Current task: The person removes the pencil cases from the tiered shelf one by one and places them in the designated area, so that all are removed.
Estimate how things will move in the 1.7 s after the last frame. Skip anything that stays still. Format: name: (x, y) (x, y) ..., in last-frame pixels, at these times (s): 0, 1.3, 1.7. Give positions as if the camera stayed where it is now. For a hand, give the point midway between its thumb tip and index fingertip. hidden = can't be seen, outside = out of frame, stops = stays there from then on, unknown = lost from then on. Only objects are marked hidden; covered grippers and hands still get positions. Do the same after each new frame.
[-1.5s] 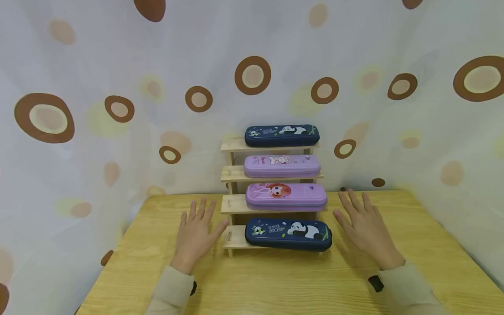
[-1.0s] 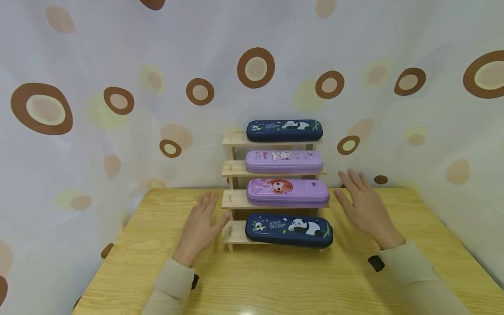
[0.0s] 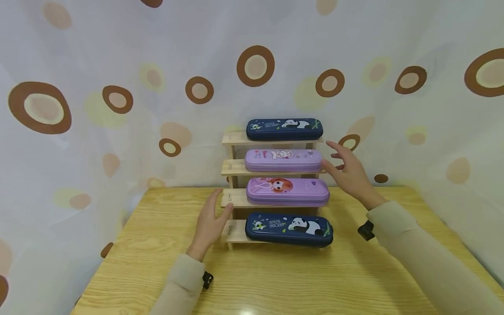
right hand: (326, 152) (312, 127) (307, 127)

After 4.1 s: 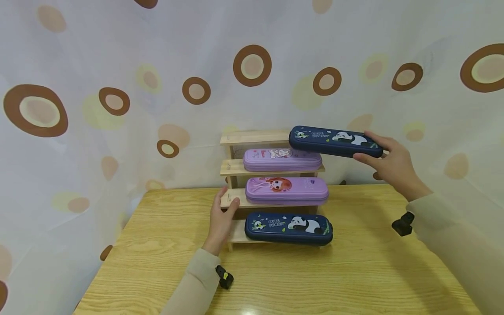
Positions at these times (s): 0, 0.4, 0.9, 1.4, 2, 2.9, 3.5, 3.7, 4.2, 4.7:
dark blue panda pencil case: (335, 142) (359, 147) (373, 162) (374, 176) (374, 187) (372, 195) (368, 196) stops
right hand: (363, 142) (387, 149) (403, 165) (402, 179) (397, 188) (395, 194) (392, 197) (393, 195) (389, 184) (366, 181)

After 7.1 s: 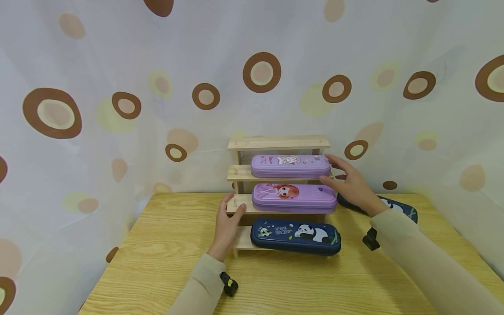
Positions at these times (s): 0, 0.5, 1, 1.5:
right hand: (325, 166) (318, 163) stops

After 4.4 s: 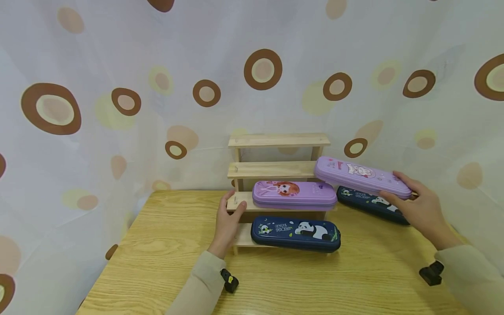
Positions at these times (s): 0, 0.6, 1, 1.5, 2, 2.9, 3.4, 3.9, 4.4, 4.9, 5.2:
lilac bunny pencil case: (362, 178) (385, 182) (387, 189) (383, 199) (380, 208) (377, 218) (378, 219) (376, 218) (381, 219) stops
right hand: (389, 181) (413, 186) (416, 196) (410, 203) (404, 210) (402, 219) (402, 221) (402, 221) (396, 214) (371, 204) (360, 200)

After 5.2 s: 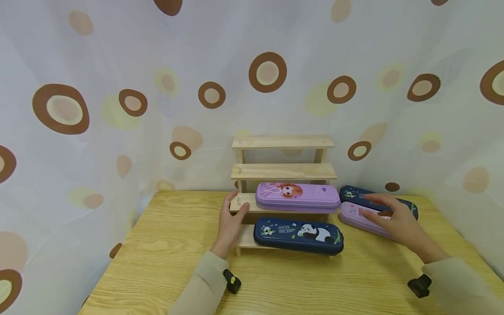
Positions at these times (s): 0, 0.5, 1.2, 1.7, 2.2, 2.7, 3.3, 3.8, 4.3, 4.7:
purple pencil case with cartoon girl: (298, 196) (298, 196) (298, 196) (298, 196) (298, 196) (306, 198) (325, 202) (344, 205) (361, 207) (379, 210)
right hand: (363, 203) (349, 196) (332, 192) (323, 190) (323, 193) (331, 197) (350, 202) (370, 205) (388, 207) (406, 211)

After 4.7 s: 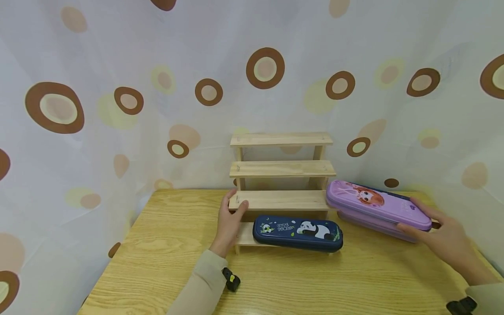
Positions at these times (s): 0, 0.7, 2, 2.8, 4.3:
purple pencil case with cartoon girl: (378, 207) (395, 216) (386, 237) (385, 240) (388, 243)
right hand: (405, 207) (423, 220) (412, 237) (411, 242) (346, 229)

